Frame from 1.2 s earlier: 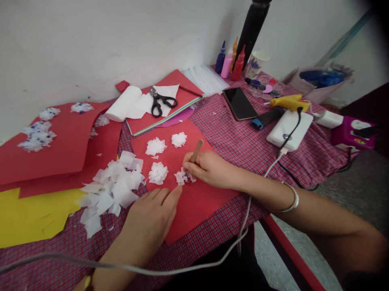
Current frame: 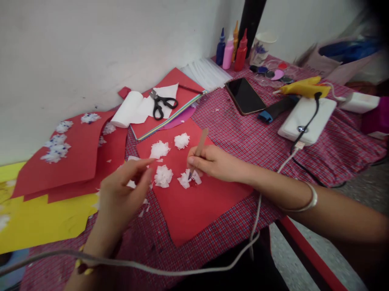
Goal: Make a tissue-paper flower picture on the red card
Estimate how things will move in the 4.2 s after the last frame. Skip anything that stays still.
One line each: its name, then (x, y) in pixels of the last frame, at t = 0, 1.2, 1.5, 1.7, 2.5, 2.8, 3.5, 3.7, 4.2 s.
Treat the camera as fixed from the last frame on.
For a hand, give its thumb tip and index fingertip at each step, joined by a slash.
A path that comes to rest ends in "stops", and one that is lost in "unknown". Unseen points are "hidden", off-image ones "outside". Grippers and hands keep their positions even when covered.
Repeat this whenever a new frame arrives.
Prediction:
flat wooden craft stick: (198, 153) (195, 150) (187, 159) (184, 175) (182, 181) (184, 174) (183, 174) (188, 158) (196, 164)
white tissue square: hidden (126, 196) (134, 193) (151, 189) (147, 195) (146, 196) (160, 198) (171, 187) (187, 181)
left hand: (154, 171)/(158, 164) (126, 204)/(131, 204) (134, 192)/(129, 201) (153, 189)/(152, 188) (142, 192)/(149, 196) (138, 201)/(152, 193) (160, 202)/(163, 199) (171, 202)/(173, 191) (177, 204)/(181, 202)
right hand: (189, 160)/(194, 170) (180, 157)/(189, 171) (173, 163)/(171, 169) (172, 181)/(166, 184) (174, 186)/(165, 185) (179, 178)/(170, 179) (168, 184)/(168, 188) (176, 172)/(183, 180) (187, 175)/(192, 181)

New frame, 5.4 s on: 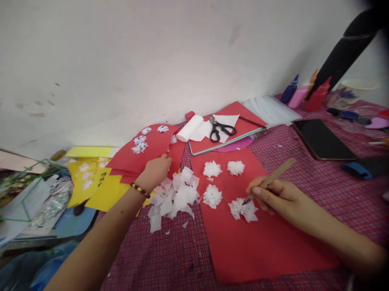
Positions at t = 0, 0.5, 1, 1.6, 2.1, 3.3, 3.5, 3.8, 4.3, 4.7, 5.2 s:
flat wooden craft stick: (269, 180) (273, 182) (264, 184) (266, 187) (265, 189) (278, 211) (278, 208) (275, 210) (270, 217) (264, 218) (269, 213)
white tissue square: (168, 158) (168, 175) (167, 173) hidden hidden hidden hidden hidden hidden hidden hidden
white tissue square: hidden hidden hidden hidden hidden (192, 228) (194, 224) (193, 221) (210, 208) (216, 216) (217, 217)
left hand: (165, 167)/(171, 167) (159, 185)/(159, 189) (164, 175)/(166, 176) (168, 175)/(171, 170) (174, 201)/(173, 196) (195, 206)/(196, 211) (191, 222)/(195, 226) (190, 229)/(196, 232) (207, 206)/(204, 211) (216, 213)/(212, 217) (219, 217)/(217, 210)
right hand: (252, 189)/(251, 198) (253, 192)/(253, 201) (247, 193)/(247, 200) (249, 195)/(247, 203) (248, 198)/(248, 205) (256, 209)/(244, 208) (254, 207)/(243, 209) (250, 209)/(241, 211) (252, 216)/(236, 213) (246, 217)/(231, 216) (250, 216)/(239, 215)

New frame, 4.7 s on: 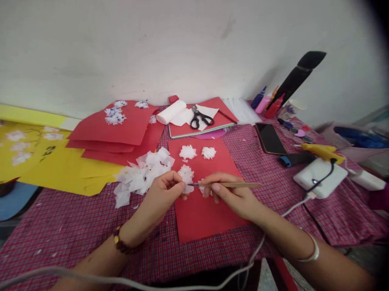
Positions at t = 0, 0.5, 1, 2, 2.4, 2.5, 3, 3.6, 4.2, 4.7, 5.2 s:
flat wooden craft stick: (226, 185) (229, 180) (233, 179) (219, 178) (239, 162) (237, 160) (235, 163) (235, 174) (225, 186) (229, 179) (233, 165)
white tissue square: (187, 188) (189, 186) (198, 185) (210, 188) hidden hidden hidden hidden hidden hidden hidden
white tissue square: hidden hidden hidden hidden hidden hidden hidden (179, 178) (186, 186) (194, 188) (207, 181)
white tissue square: hidden hidden hidden hidden hidden hidden hidden (182, 186) (207, 204) stops
white tissue square: hidden hidden hidden hidden hidden hidden hidden (183, 189) (200, 209) stops
left hand: (187, 185)/(184, 188) (190, 186)/(189, 181) (196, 186)/(197, 182) (196, 198)/(190, 200) (194, 211)/(192, 203) (191, 212)/(193, 200) (167, 185)/(170, 183) (174, 179)/(173, 188) (185, 188)/(183, 191) (189, 191)/(192, 194) (202, 182)/(207, 187)
right hand: (212, 185)/(200, 185) (216, 183)/(207, 183) (215, 178)/(206, 178) (209, 184)/(211, 190) (220, 171)/(220, 178) (224, 166)/(222, 173) (220, 170)/(219, 178) (221, 176)/(212, 174) (210, 189)/(198, 188) (211, 182)/(203, 188) (226, 163)/(221, 170)

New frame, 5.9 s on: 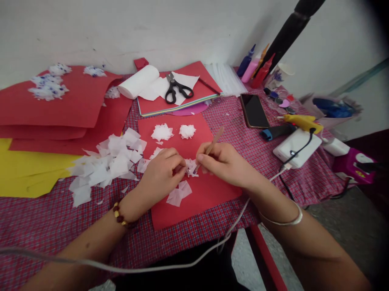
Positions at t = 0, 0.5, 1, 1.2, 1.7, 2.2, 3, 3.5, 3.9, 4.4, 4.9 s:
flat wooden craft stick: (210, 149) (204, 157) (205, 159) (208, 153) (214, 148) (226, 153) (219, 154) (203, 151) (213, 151) (201, 162) (212, 141)
white tissue square: (184, 189) (184, 189) (184, 189) (184, 189) (184, 189) (176, 171) (176, 171) (178, 165) (183, 173) (184, 169) hidden
left hand: (184, 166)/(183, 172) (183, 165)/(181, 171) (174, 162)/(181, 162) (173, 162)/(180, 162) (183, 198)/(183, 193) (173, 173)/(173, 183) (170, 171)/(172, 174) (171, 176)/(182, 175) (177, 172)/(183, 177) (172, 188)/(169, 194) (168, 189)/(165, 193)
right hand: (197, 157)/(202, 168) (190, 165)/(200, 177) (187, 165)/(191, 175) (193, 159)/(197, 172) (198, 155)/(203, 169) (208, 154)/(205, 170) (205, 155)/(198, 166) (198, 150)/(193, 154) (192, 161)/(193, 174) (185, 171)/(186, 176) (197, 146)/(198, 156)

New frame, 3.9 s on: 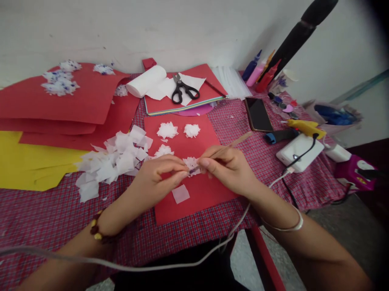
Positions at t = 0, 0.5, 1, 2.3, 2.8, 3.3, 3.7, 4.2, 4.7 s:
flat wooden craft stick: (221, 151) (207, 162) (220, 142) (228, 137) (224, 136) (219, 135) (225, 137) (229, 151) (206, 164)
white tissue square: (181, 194) (181, 194) (181, 194) (181, 194) (181, 194) (181, 194) (181, 194) (165, 163) (169, 163)
left hand: (185, 171)/(190, 175) (177, 187)/(173, 192) (173, 188)/(170, 191) (178, 199)/(179, 198) unknown
right hand: (201, 160)/(200, 173) (191, 170)/(192, 175) (204, 146)/(205, 156) (215, 134)/(219, 143) unknown

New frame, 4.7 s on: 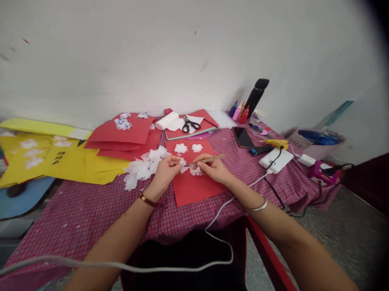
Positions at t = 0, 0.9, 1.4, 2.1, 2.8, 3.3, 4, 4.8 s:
flat wooden craft stick: (207, 160) (210, 155) (217, 157) (211, 178) (218, 141) (214, 145) (203, 156) (202, 155)
white tissue square: (184, 166) (187, 162) (198, 171) (199, 173) hidden hidden hidden hidden
white tissue square: hidden hidden hidden hidden (164, 152) (169, 168) (175, 157) (175, 156)
left hand: (183, 166)/(181, 162) (187, 163)/(185, 163) (194, 171)/(195, 172) (189, 192)/(197, 195) (165, 156)/(157, 160) (172, 174)/(168, 173) (176, 156)/(174, 162) (172, 151)/(174, 153)
right hand: (197, 163)/(194, 163) (200, 152)/(197, 159) (206, 161)/(203, 169) (202, 179)/(195, 178) (211, 139)/(209, 143) (207, 144)/(206, 147) (193, 157)/(187, 156) (193, 156)/(188, 155)

